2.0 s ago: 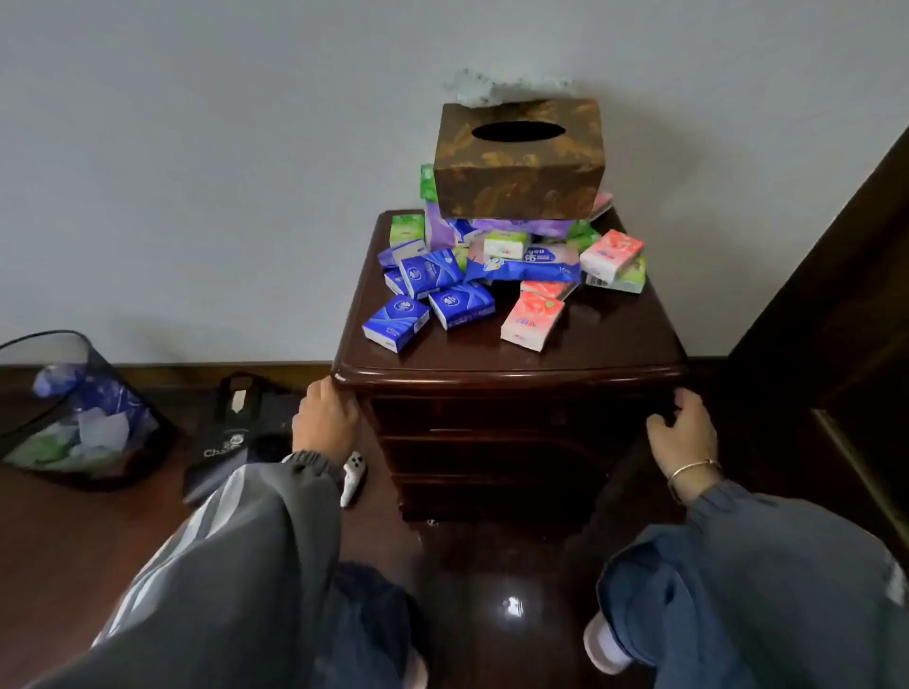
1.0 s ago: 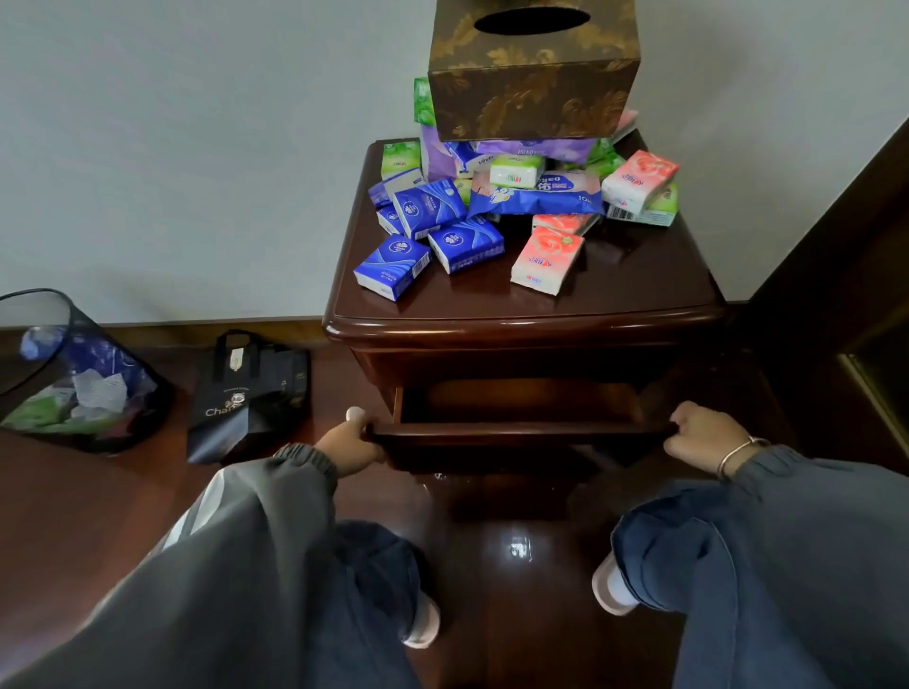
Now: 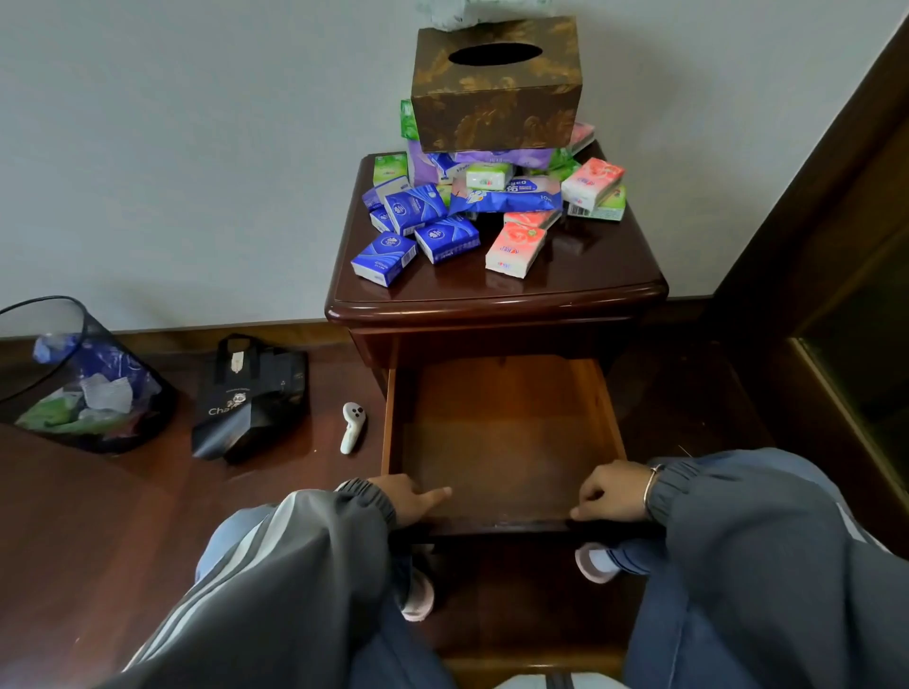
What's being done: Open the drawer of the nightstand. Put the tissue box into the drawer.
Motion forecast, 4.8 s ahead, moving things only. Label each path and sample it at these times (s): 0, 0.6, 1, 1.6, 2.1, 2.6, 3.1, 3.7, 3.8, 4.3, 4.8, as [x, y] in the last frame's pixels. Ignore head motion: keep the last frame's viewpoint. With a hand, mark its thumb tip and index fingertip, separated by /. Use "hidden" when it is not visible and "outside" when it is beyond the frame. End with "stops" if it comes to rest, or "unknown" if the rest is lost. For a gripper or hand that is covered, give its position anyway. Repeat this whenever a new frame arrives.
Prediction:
pair of blue tissue packs: [384, 259] [384, 259] [384, 259] [386, 260] [464, 257] [466, 252] [466, 257] [464, 256] [464, 255] [463, 250] [456, 243]
pair of pink tissue packs: [516, 249] [516, 249] [516, 249] [531, 257] [558, 262] [583, 258] [605, 168] [602, 178] [601, 178] [592, 174] [597, 160]
left hand: [450, 487]/[412, 504] [438, 399]/[434, 404] [374, 256]/[344, 239] [402, 274]/[379, 268] [472, 268]/[452, 250] [475, 269]/[454, 250] [478, 267]/[439, 242] [478, 265]/[442, 241] [479, 264]/[443, 241] [478, 265]/[442, 241] [471, 263]/[437, 232]
right hand: [565, 511]/[590, 519] [567, 431]/[552, 422] [525, 264]/[528, 229] [511, 298]/[521, 266] [555, 291]/[551, 254] [577, 281]/[579, 248] [594, 169]/[622, 143] [585, 176]/[595, 172] [583, 175]/[598, 176] [577, 176]/[595, 172] [579, 158]/[580, 167]

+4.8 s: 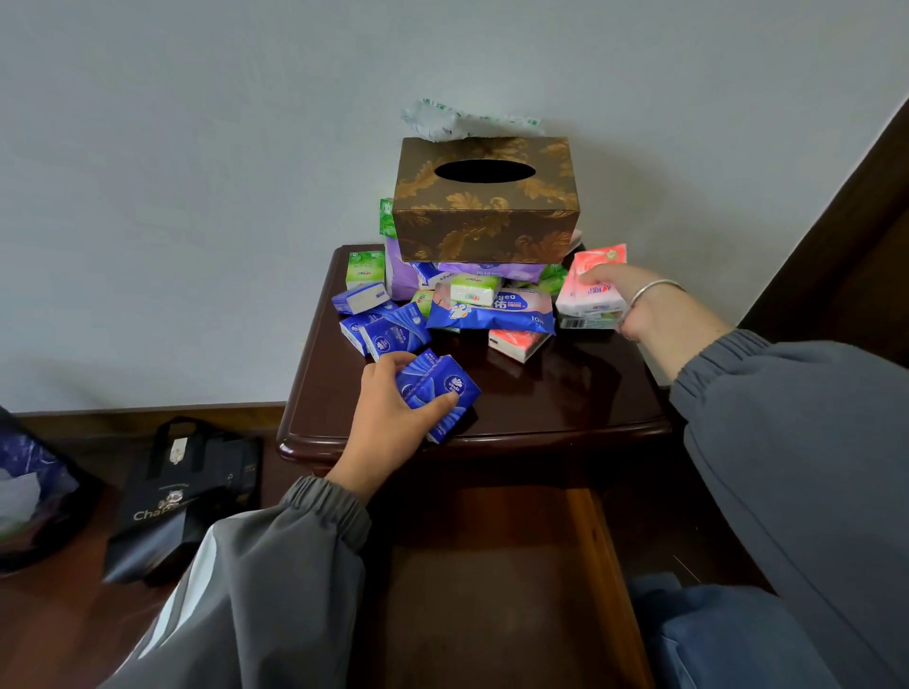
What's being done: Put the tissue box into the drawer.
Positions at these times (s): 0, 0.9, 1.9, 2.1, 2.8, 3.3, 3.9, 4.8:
pair of blue tissue packs: [439, 391] [421, 616] [377, 668] stops
pair of pink tissue packs: [594, 281] [507, 621] [506, 637] [475, 659] [419, 666] stops
pair of blue tissue packs: [392, 330] [392, 330] [392, 330] [392, 330] [392, 330] [392, 330] [392, 330] [395, 351]
left hand: [454, 394]/[415, 354] [432, 608]/[392, 581] [377, 589]/[372, 545] [353, 613]/[356, 600] [343, 611]/[349, 590] [339, 603]/[348, 587] [319, 402]/[318, 384] [412, 344]/[355, 332]
right hand: [573, 278]/[575, 286] [492, 636]/[507, 606] [493, 633]/[504, 623] [471, 661]/[471, 651] [411, 649]/[416, 625] [414, 640]/[428, 600] [548, 399]/[558, 369] [543, 399]/[544, 375]

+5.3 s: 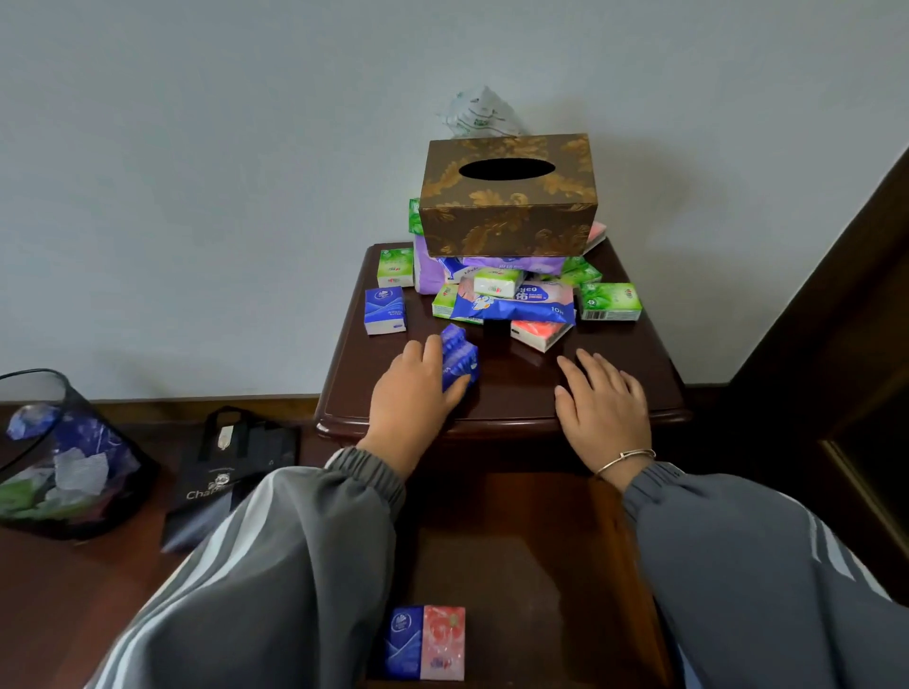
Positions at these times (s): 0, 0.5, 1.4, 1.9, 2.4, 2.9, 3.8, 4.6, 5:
pair of blue tissue packs: [456, 358] [439, 354] [347, 343] [256, 368] [258, 370] [323, 370] [316, 521] [351, 566] [377, 567]
green tissue pack: [609, 301] [604, 300] [453, 375] [448, 376] [448, 376] [435, 379] [498, 565] [495, 645] [485, 645]
green tissue pack: [395, 267] [395, 267] [395, 267] [374, 259] [350, 250] [432, 357] [515, 549] [504, 637] [485, 643]
left hand: [464, 370]/[433, 336] [445, 356]/[422, 342] [347, 332]/[336, 341] [254, 355]/[254, 364] [259, 358]/[259, 365] [326, 358]/[332, 362] [319, 507]/[341, 506] [356, 552]/[365, 553] [383, 551]/[389, 551]
right hand: [562, 388]/[564, 363] [599, 323]/[610, 281] [440, 396]/[457, 345] [351, 262]/[359, 243] [357, 257]/[362, 231] [441, 403]/[427, 335] [489, 576]/[499, 503] [488, 604]/[506, 612] [489, 588]/[509, 591]

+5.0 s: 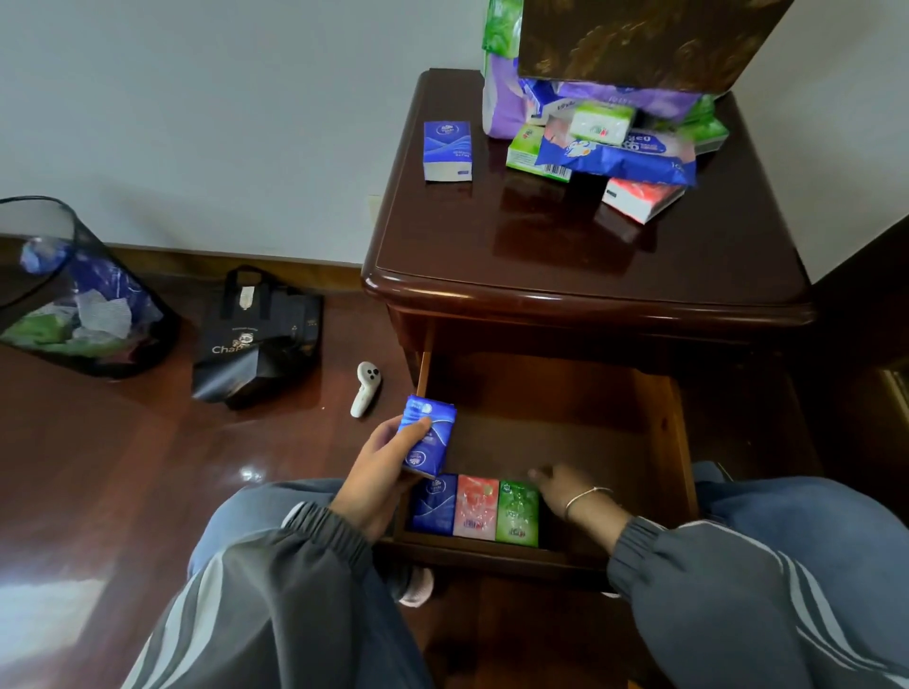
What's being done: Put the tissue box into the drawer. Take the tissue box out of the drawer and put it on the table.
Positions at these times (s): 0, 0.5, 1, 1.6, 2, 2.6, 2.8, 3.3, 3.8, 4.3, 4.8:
pair of blue tissue packs: [425, 435] [509, 466] [559, 517] [560, 518] [559, 518] [562, 510] stops
brown and gold tissue box: [646, 43] [646, 43] [646, 43] [646, 43] [646, 43] [646, 43] [646, 43] [646, 43] outside outside [492, 141]
left hand: [430, 420]/[432, 421] [494, 453]/[501, 450] [431, 460]/[422, 447] [429, 467]/[419, 445] [430, 467]/[423, 447] [427, 462]/[414, 437] [410, 420]/[405, 401] [435, 198]/[415, 172] [650, 50]/outside outside [479, 228]/[475, 128]
right hand: [526, 466]/[541, 471] [515, 464]/[512, 439] [566, 516]/[565, 488] [560, 511]/[560, 482] [571, 537]/[571, 516] [580, 479]/[582, 459] [652, 411]/[638, 393] [674, 223]/[723, 170] [659, 227]/[693, 190] stops

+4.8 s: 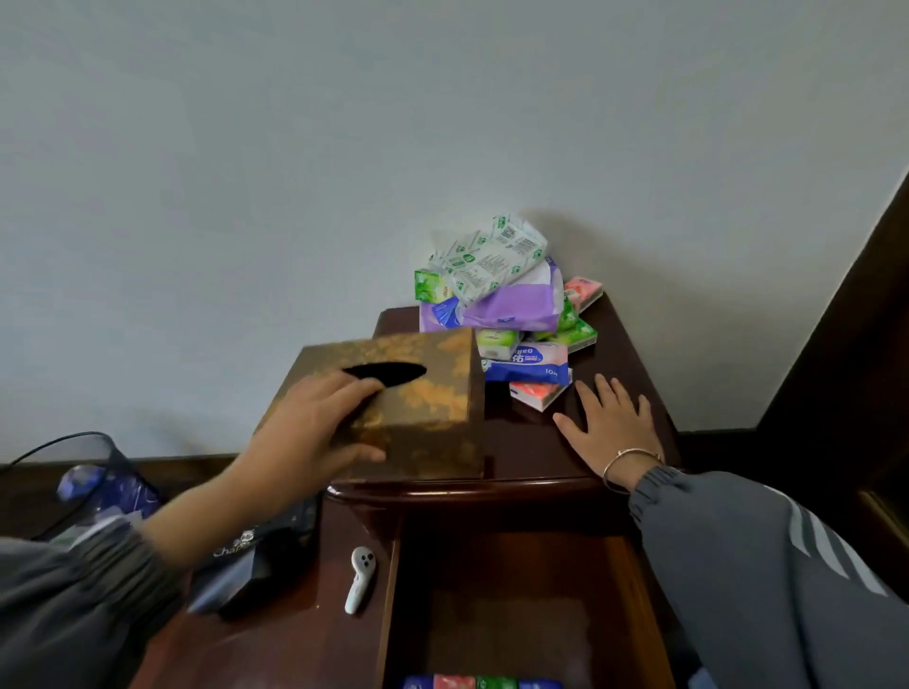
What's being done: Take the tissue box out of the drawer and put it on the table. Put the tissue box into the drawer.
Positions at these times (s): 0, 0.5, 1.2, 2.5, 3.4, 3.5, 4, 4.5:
brown and gold tissue box: [381, 405] [386, 441] stops
blue tissue pack: [392, 371] [392, 371] [400, 365] [419, 350] [420, 350] [420, 349] [419, 347] [405, 337]
pair of green tissue packs: [572, 330] [572, 330] [572, 330] [571, 334] [579, 355] [579, 358] [605, 380] [633, 386]
left hand: [383, 457]/[378, 390] [400, 476]/[403, 412] [427, 363]/[378, 351] [440, 364]/[399, 329] [443, 363]/[399, 328] [444, 363]/[398, 328] [444, 353]/[392, 318] [440, 334]/[401, 322]
right hand: [558, 411]/[580, 379] [567, 407]/[582, 376] [532, 413]/[541, 359] [558, 352]/[563, 303] [572, 390]/[575, 330] [574, 392]/[564, 333] [596, 406]/[602, 365] [618, 394]/[634, 355]

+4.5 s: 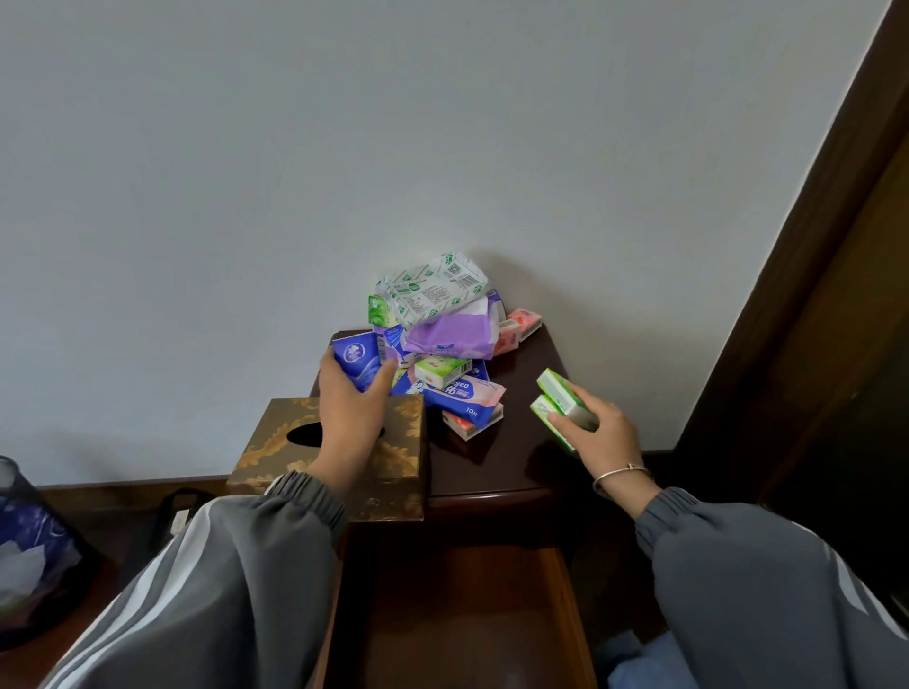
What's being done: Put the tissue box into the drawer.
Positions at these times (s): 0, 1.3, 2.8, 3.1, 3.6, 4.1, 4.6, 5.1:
blue tissue pack: [358, 358] hidden [433, 459] [404, 637] [419, 650] [477, 660] outside outside
pair of green tissue packs: [562, 408] [394, 341] [395, 496] [377, 671] [396, 677] outside [417, 682] outside
blue tissue pack: hidden hidden [568, 507] [521, 676] outside outside hidden hidden
left hand: [391, 356]/[355, 344] [400, 324]/[406, 327] [396, 472]/[425, 460] [386, 643]/[400, 637] [405, 648]/[413, 658] [454, 672]/[459, 663] [428, 657]/[403, 663] outside/[459, 685]
right hand: [549, 415]/[563, 380] [537, 367]/[529, 358] [595, 513]/[583, 495] [536, 684]/[528, 647] outside [470, 651]/[475, 634] outside [454, 688]/[448, 666]

